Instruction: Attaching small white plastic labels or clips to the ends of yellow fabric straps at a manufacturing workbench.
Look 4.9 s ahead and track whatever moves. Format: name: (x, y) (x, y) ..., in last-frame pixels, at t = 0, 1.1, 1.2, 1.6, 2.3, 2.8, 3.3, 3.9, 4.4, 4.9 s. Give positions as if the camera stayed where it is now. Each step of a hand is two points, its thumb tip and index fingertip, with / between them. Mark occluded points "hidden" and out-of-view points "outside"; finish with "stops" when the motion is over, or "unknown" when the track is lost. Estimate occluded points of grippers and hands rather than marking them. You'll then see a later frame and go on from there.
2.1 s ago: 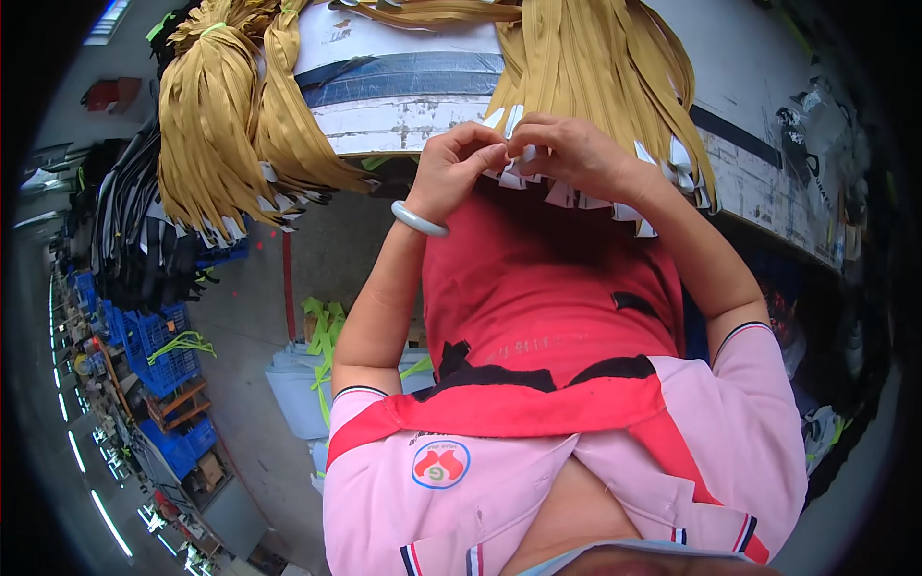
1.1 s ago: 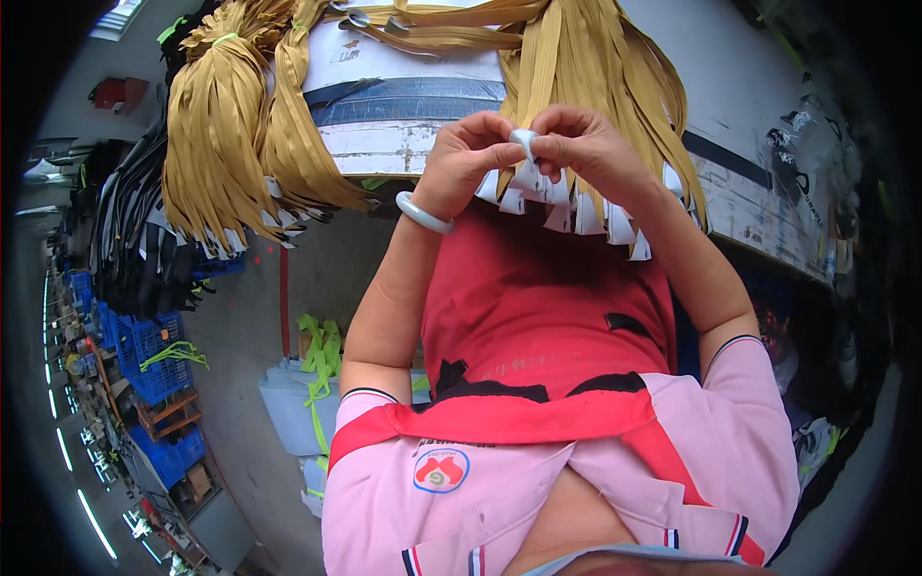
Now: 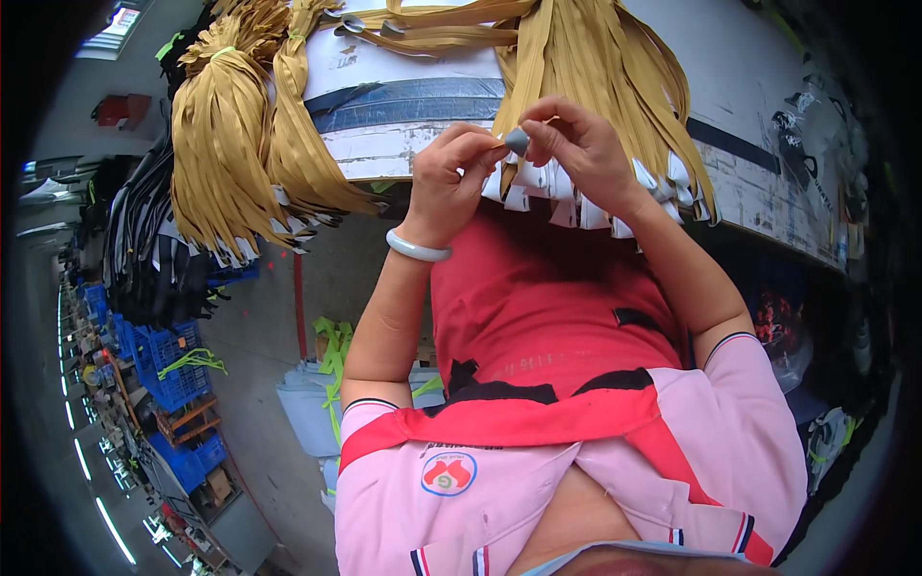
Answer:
yellow strap with white end tab: hidden (534, 90) (534, 90) (541, 83) (533, 56) (539, 49) (537, 45) (534, 71) hidden hidden
left hand: (498, 155)/(500, 144) (499, 178)/(496, 166) (517, 184)/(514, 173) (517, 170)/(517, 164) (500, 138)/(504, 127) (510, 135)/(507, 117) (499, 112)/(494, 105) (510, 143)/(508, 143) (437, 141)/(430, 132) (528, 183)/(521, 174)
right hand: (529, 129)/(528, 132) (559, 153)/(557, 148) (550, 163)/(542, 150) (537, 182)/(539, 169) (525, 149)/(517, 137) (525, 136)/(521, 132) (510, 111)/(521, 105) (532, 123)/(537, 139) (563, 143)/(570, 144) (543, 184)/(543, 172)

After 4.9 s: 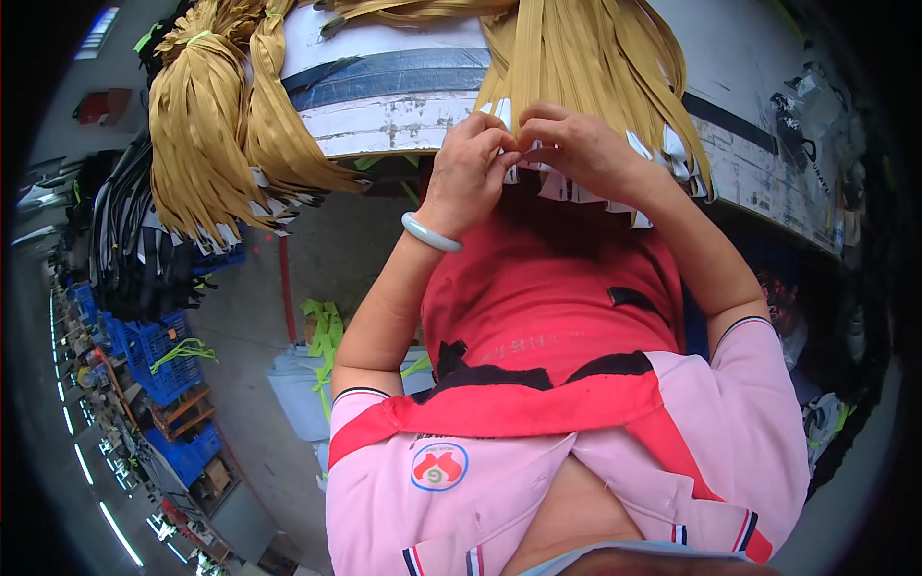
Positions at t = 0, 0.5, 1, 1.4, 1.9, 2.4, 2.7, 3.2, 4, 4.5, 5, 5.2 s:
yellow strap with white end tab: (529, 60) (525, 43) (531, 19) (530, 19) (523, 35) (490, 35) (392, 5) hidden hidden hidden hidden hidden
yellow strap with white end tab: hidden hidden hidden hidden hidden hidden (516, 56) (516, 54) (537, 15) (534, 13) (535, 26) (530, 31)
left hand: (516, 155)/(508, 146) (506, 142)/(502, 140) (500, 117)/(499, 107) (503, 107)/(493, 100) (495, 118)/(491, 100) (448, 119)/(445, 129) (287, 104)/(302, 91) (499, 134)/(508, 117) (502, 90)/(508, 79) (505, 79)/(498, 74) (499, 94)/(498, 80) (509, 101)/(497, 101)
right hand: (532, 156)/(532, 144) (522, 143)/(518, 128) (521, 117)/(518, 115) (516, 110)/(522, 111) (516, 105)/(513, 104) (604, 70)/(607, 86) (598, 91)/(596, 102) (548, 126)/(550, 128) (520, 98)/(517, 89) (517, 74)/(521, 68) (523, 81)/(521, 78) (519, 86)/(523, 96)

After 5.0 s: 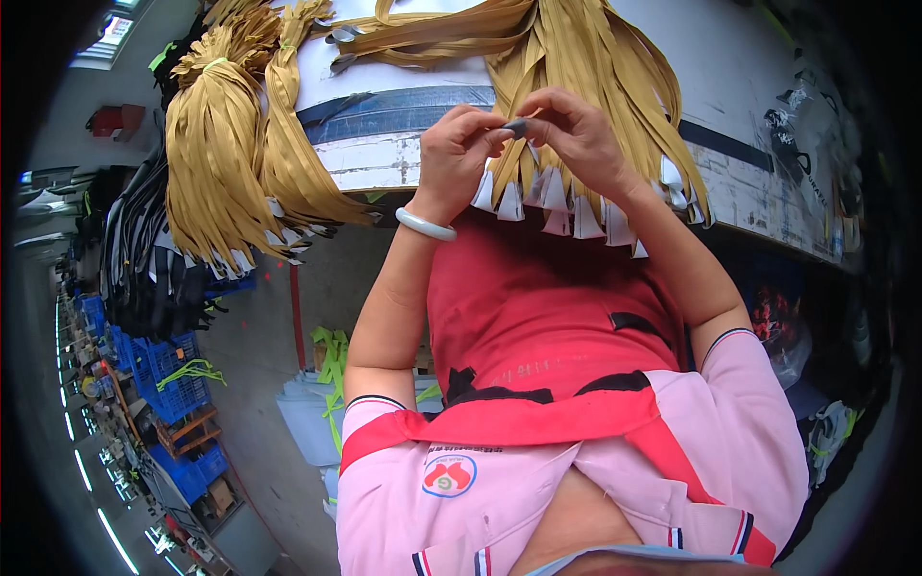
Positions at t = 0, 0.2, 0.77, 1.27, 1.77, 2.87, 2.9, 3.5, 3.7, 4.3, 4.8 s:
yellow strap with white end tab: hidden hidden (515, 106) (509, 100) (532, 88) (528, 93) (528, 93) (521, 99) (515, 88) hidden hidden
left hand: (504, 133)/(503, 120) (514, 140)/(502, 139) (387, 139)/(385, 131) (483, 194)/(481, 184) (496, 172)/(501, 165) (501, 161)/(499, 132) (502, 163)/(501, 139) (516, 182)/(502, 176) (439, 144)/(438, 148) (536, 146)/(539, 129) (506, 169)/(510, 146)
right hand: (526, 121)/(525, 117) (522, 125)/(527, 134) (559, 127)/(564, 144) (534, 167)/(536, 169) (521, 160)/(514, 155) (521, 150)/(521, 147) (522, 152)/(521, 148) (536, 158)/(540, 167) (563, 153)/(567, 166) (565, 178)/(570, 172) (526, 150)/(518, 135)

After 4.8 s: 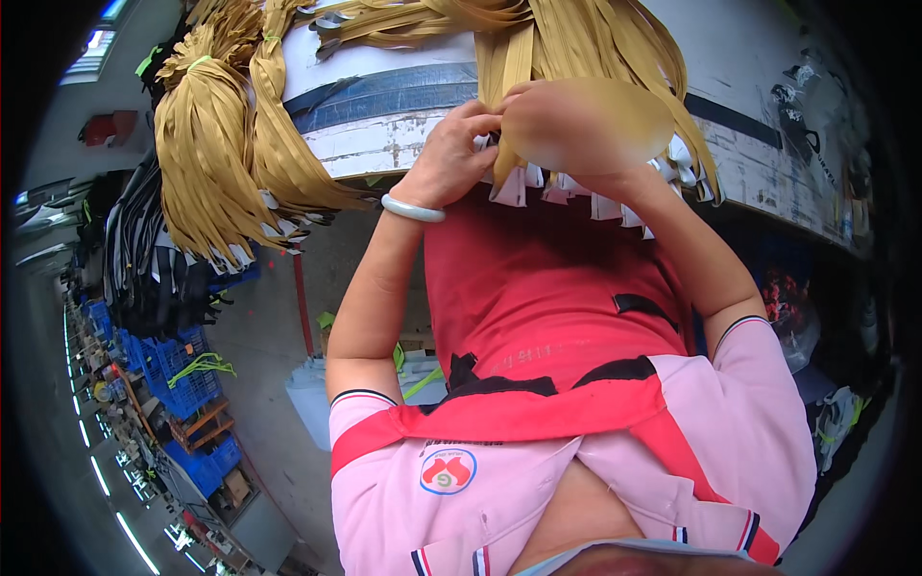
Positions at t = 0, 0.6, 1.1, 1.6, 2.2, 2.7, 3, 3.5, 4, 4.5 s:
yellow strap with white end tab: (517, 58) (519, 55) (489, 54) (494, 47) (499, 50) (487, 55) (500, 60) (409, 32) (411, 67) (411, 67)
left hand: (502, 147)/(505, 124) (517, 155)/(506, 97) (495, 127)/(493, 123) (475, 109)/(479, 100) (482, 108)/(478, 104) (482, 114)/(479, 113) (444, 109)/(440, 117) (453, 165)/(453, 164) (506, 211)/(494, 189) (505, 217)/(501, 195)
right hand: (520, 127)/(511, 112) (513, 149)/(509, 138) (502, 121)/(502, 117) (488, 112)/(500, 112) (486, 96)/(494, 92) (495, 93)/(499, 99) (531, 78)/(536, 91) (387, 180)/(356, 127) (523, 172)/(515, 164) (535, 219)/(538, 214)

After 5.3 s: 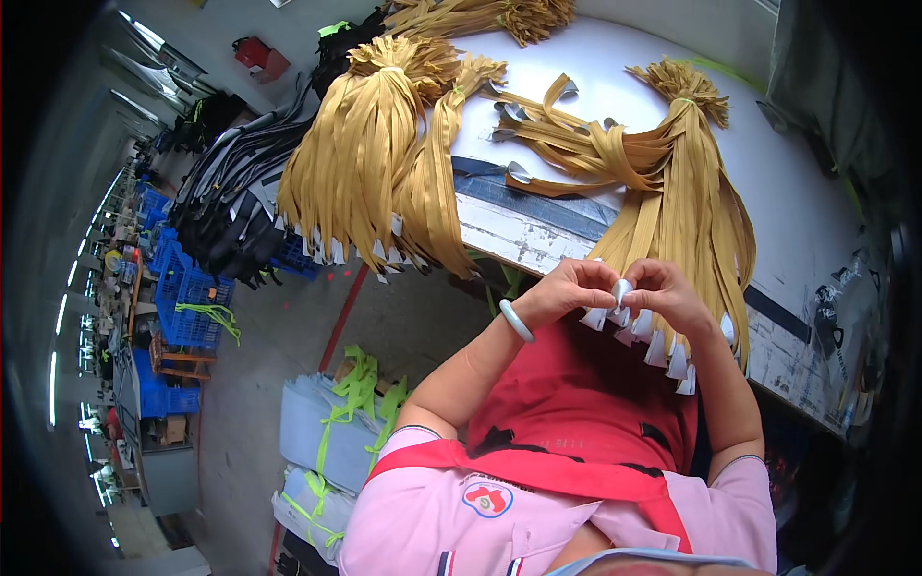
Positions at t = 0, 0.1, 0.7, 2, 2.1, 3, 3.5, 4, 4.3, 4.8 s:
yellow strap with white end tab: hidden hidden hidden (622, 227) (622, 227) (637, 215) (647, 212) (655, 201) (653, 201) (648, 209)
left hand: (612, 297)/(617, 289) (612, 302)/(617, 292) (602, 268)/(602, 265) (542, 276)/(544, 268) (566, 300)/(570, 293) (594, 261)/(605, 246) (610, 262)/(611, 255) (617, 264)/(619, 254) (614, 256)/(613, 248) (608, 255)/(609, 245)
right hand: (624, 302)/(625, 293) (626, 301)/(628, 293) (616, 262)/(623, 260) (661, 290)/(662, 299) (656, 292)/(659, 294) (607, 269)/(604, 246) (620, 279)/(625, 266) (628, 262)/(628, 262) (626, 256)/(628, 259) (626, 247)/(629, 244)

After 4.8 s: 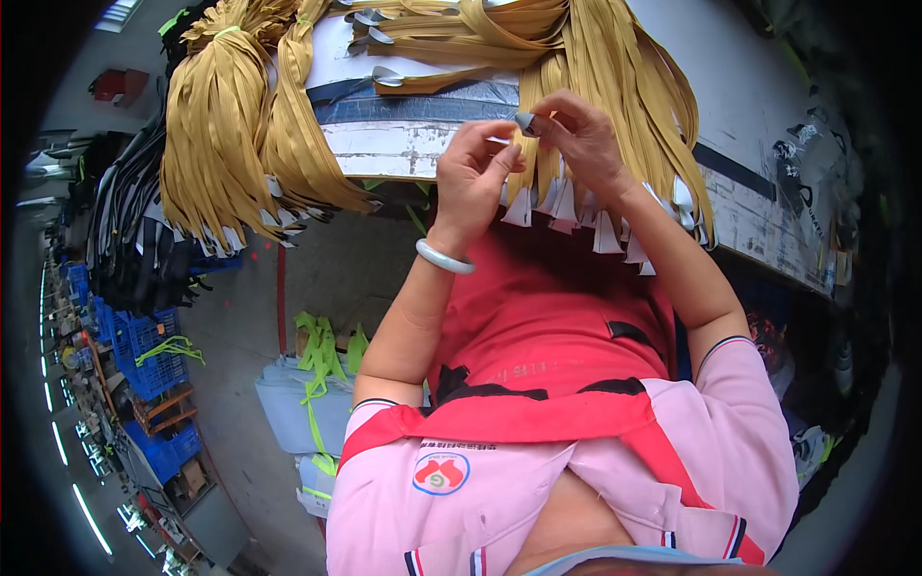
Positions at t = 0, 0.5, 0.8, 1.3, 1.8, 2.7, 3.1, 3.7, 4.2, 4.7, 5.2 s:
yellow strap with white end tab: (549, 73) (540, 85) (492, 66) hidden hidden hidden hidden hidden hidden hidden hidden
yellow strap with white end tab: hidden hidden hidden (523, 125) (544, 123) (565, 99) (562, 81) (553, 101) hidden hidden hidden
left hand: (512, 138)/(510, 126) (532, 158)/(530, 152) (413, 111)/(424, 108) (520, 209)/(527, 196) (545, 197)/(552, 185) (552, 173)/(553, 162) (557, 171)/(557, 156) (522, 168)/(526, 163) (517, 154)/(525, 147) (589, 249)/(609, 234) (582, 222)/(582, 211)
right hand: (533, 123)/(536, 120) (538, 139)/(546, 147) (583, 119)/(580, 134) (585, 146)/(589, 142) (610, 161)/(610, 158) (572, 170)/(574, 171) (565, 124)/(572, 121) (587, 139)/(587, 152) (601, 172)/(602, 168) (628, 244)/(636, 240) (607, 217)/(602, 206)

